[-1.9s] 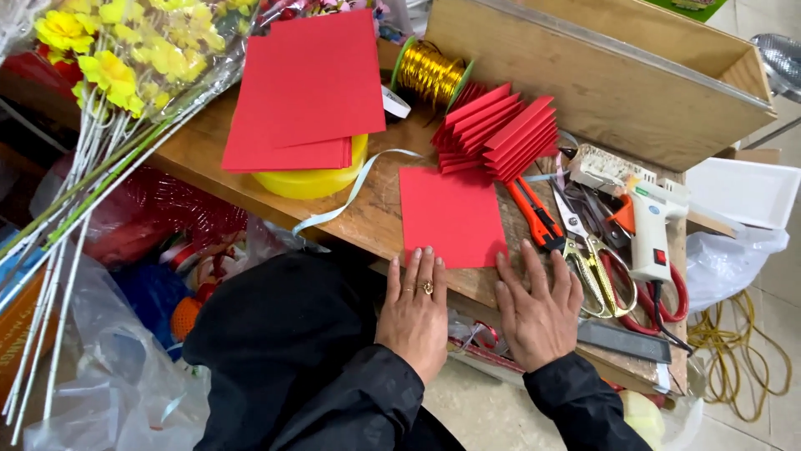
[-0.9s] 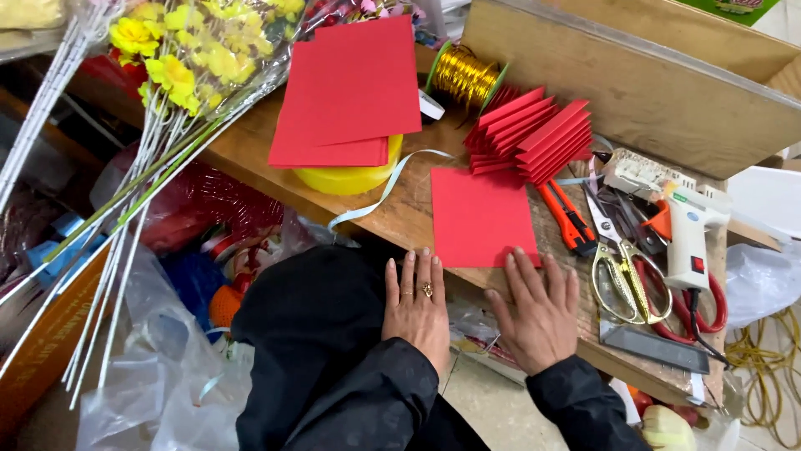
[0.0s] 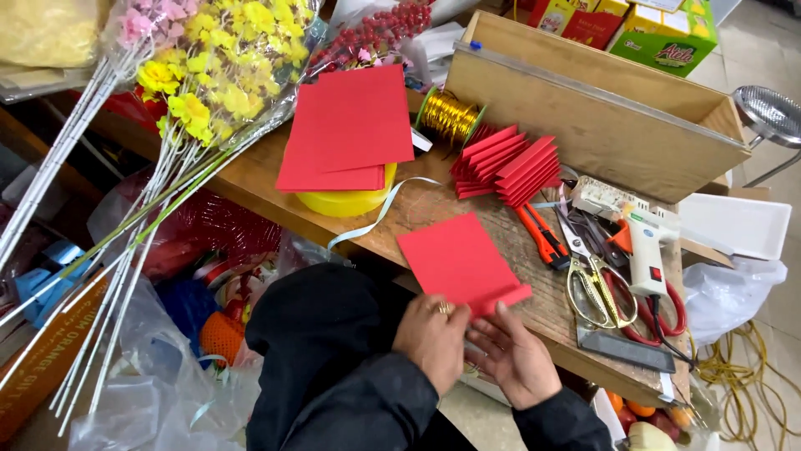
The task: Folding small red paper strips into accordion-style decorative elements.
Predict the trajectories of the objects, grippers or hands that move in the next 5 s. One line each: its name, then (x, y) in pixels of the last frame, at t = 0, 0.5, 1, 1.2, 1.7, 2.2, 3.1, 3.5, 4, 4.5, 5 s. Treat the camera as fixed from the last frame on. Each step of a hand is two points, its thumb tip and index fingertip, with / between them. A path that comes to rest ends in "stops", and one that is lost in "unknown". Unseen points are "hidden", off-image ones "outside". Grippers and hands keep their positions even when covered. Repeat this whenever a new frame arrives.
red paper sheet: (462, 266) (481, 258) (465, 233) (467, 231) (468, 233) (468, 231) (469, 226) (470, 229) (468, 231) (470, 231) (485, 272)
left hand: (457, 329)/(460, 318) (432, 311)/(430, 261) (448, 268)/(447, 269) (443, 263)/(450, 255) (459, 263)/(452, 259) (459, 265)/(447, 269) (475, 304)/(474, 265) (473, 307)/(474, 266) (493, 327)/(488, 259) (423, 297)/(422, 248) (443, 331)/(457, 311)
right hand: (498, 307)/(487, 315) (495, 301)/(493, 278) (491, 277)/(487, 264) (494, 267)/(491, 256) (493, 264)/(491, 255) (490, 269)/(486, 263) (480, 285)/(480, 264) (487, 290)/(488, 263) (507, 294)/(511, 269) (508, 297)/(514, 268) (491, 312)/(491, 327)

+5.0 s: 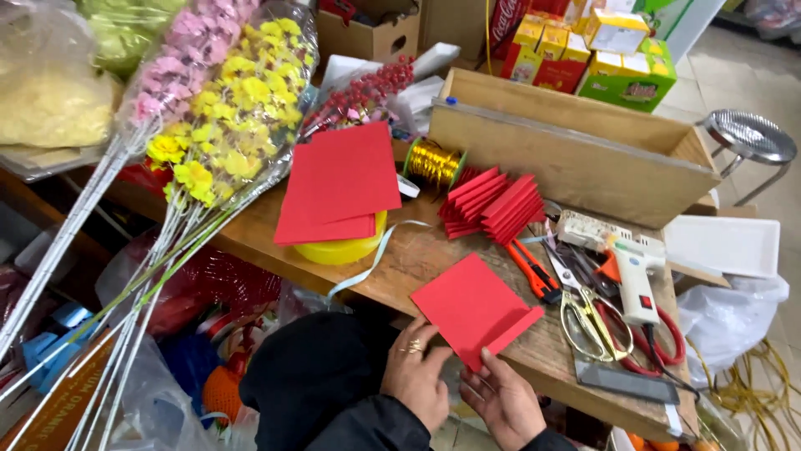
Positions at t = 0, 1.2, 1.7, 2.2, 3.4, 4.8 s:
red paper sheet: (476, 309) (460, 277) stops
left hand: (438, 373)/(451, 351) (439, 300)/(446, 304) (453, 307)/(447, 304) (455, 308)/(441, 308) (404, 308)/(403, 273) (461, 339)/(474, 298)
right hand: (486, 350)/(487, 365) (490, 305)/(485, 294) (492, 307)/(488, 300) (484, 312)/(484, 301) (461, 329)/(462, 308) (497, 333)/(495, 311)

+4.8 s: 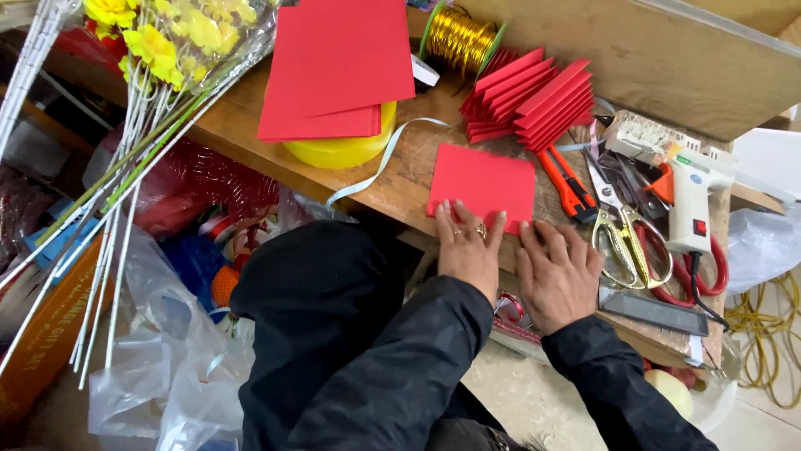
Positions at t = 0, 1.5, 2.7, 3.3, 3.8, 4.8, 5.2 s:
red paper sheet: (482, 189) (486, 212) (481, 200) (484, 195) (481, 203) stops
left hand: (479, 258)/(498, 213) (453, 266)/(445, 205) (470, 231)/(466, 224) (471, 231)/(465, 227) (469, 231)/(458, 230) (517, 271)/(482, 226) (536, 282)/(498, 230)
right hand: (521, 254)/(521, 229) (522, 242)/(512, 228) (511, 233)/(512, 221) (512, 239)/(515, 230) (481, 255)/(485, 230) (483, 266)/(488, 230) (525, 268)/(527, 235)

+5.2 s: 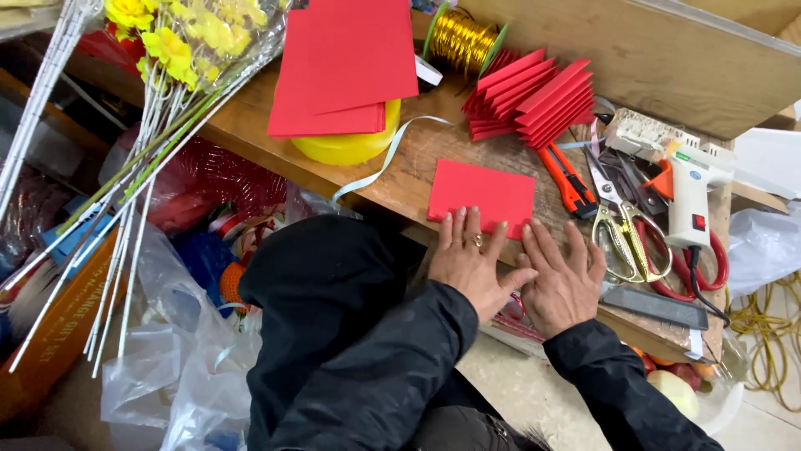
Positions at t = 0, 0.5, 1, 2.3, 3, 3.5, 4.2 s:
red paper sheet: (482, 199) (483, 201) (467, 233) (486, 198) stops
left hand: (532, 271)/(496, 222) (475, 259)/(434, 209) (474, 302)/(469, 283) (475, 218)/(476, 216) (478, 218)/(475, 210) (476, 221)/(476, 213) (471, 221)/(475, 211)
right hand: (523, 259)/(525, 227) (524, 259)/(528, 229) (490, 271)/(478, 277) (522, 227)/(519, 214) (521, 224)/(520, 210) (516, 229)/(519, 215) (485, 240)/(488, 217)

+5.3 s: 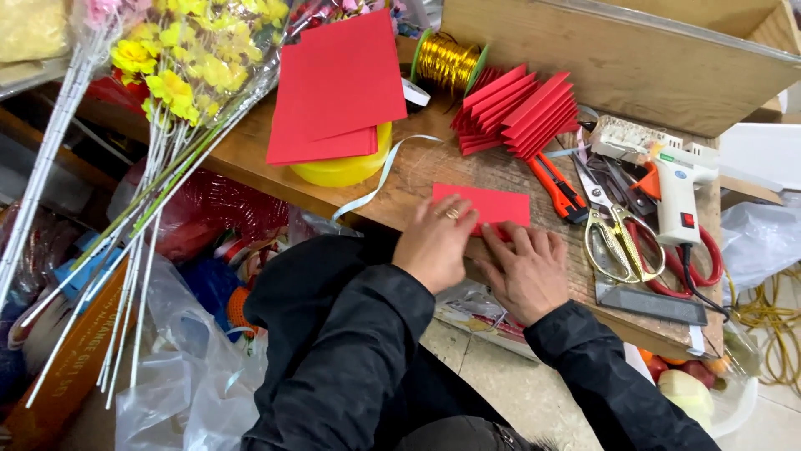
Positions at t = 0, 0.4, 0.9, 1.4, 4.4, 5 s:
red paper sheet: (481, 210) (480, 212) (482, 217) (484, 212) (426, 259) (455, 237)
left hand: (455, 247)/(471, 217) (472, 277)/(476, 227) (540, 298)/(504, 232) (462, 271)/(429, 218) (435, 282)/(434, 257) (443, 269)/(437, 242)
right hand: (479, 264)/(485, 231) (492, 265)/(501, 230) (523, 269)/(527, 236) (525, 263)/(527, 231) outside (499, 277)/(501, 280)

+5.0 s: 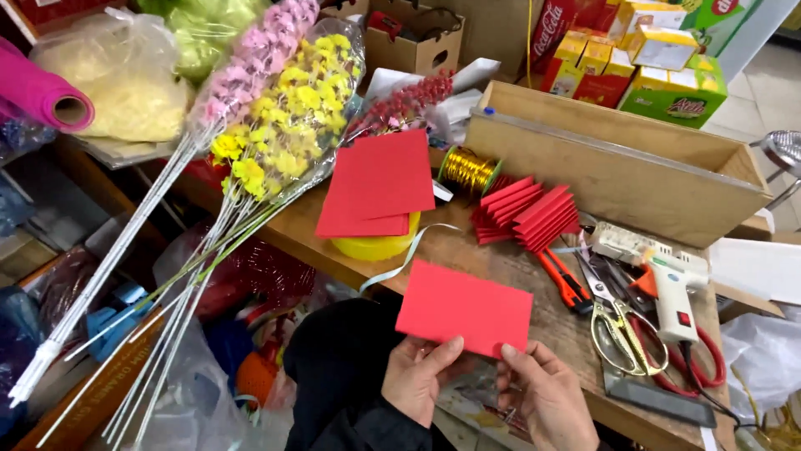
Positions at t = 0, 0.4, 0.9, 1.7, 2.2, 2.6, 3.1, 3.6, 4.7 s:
red paper sheet: (464, 309) (476, 319) (471, 329) (488, 309) (485, 283) (483, 289) (485, 290) (491, 290) (493, 288)
left hand: (453, 335)/(449, 312) (457, 344)/(457, 325) (456, 343)/(454, 330) (462, 321)/(461, 311) (478, 306)/(468, 279) (480, 314)/(475, 317) (476, 297)/(482, 299) (479, 304)/(484, 296) (483, 302)/(484, 297)
right hand: (502, 351)/(505, 354) (514, 353)/(519, 360) (506, 355)/(511, 367) (518, 356)/(535, 322) (506, 305)/(495, 300) (503, 312)/(494, 310) (501, 297)/(496, 288) (504, 302)/(502, 291) (505, 301)/(503, 291)

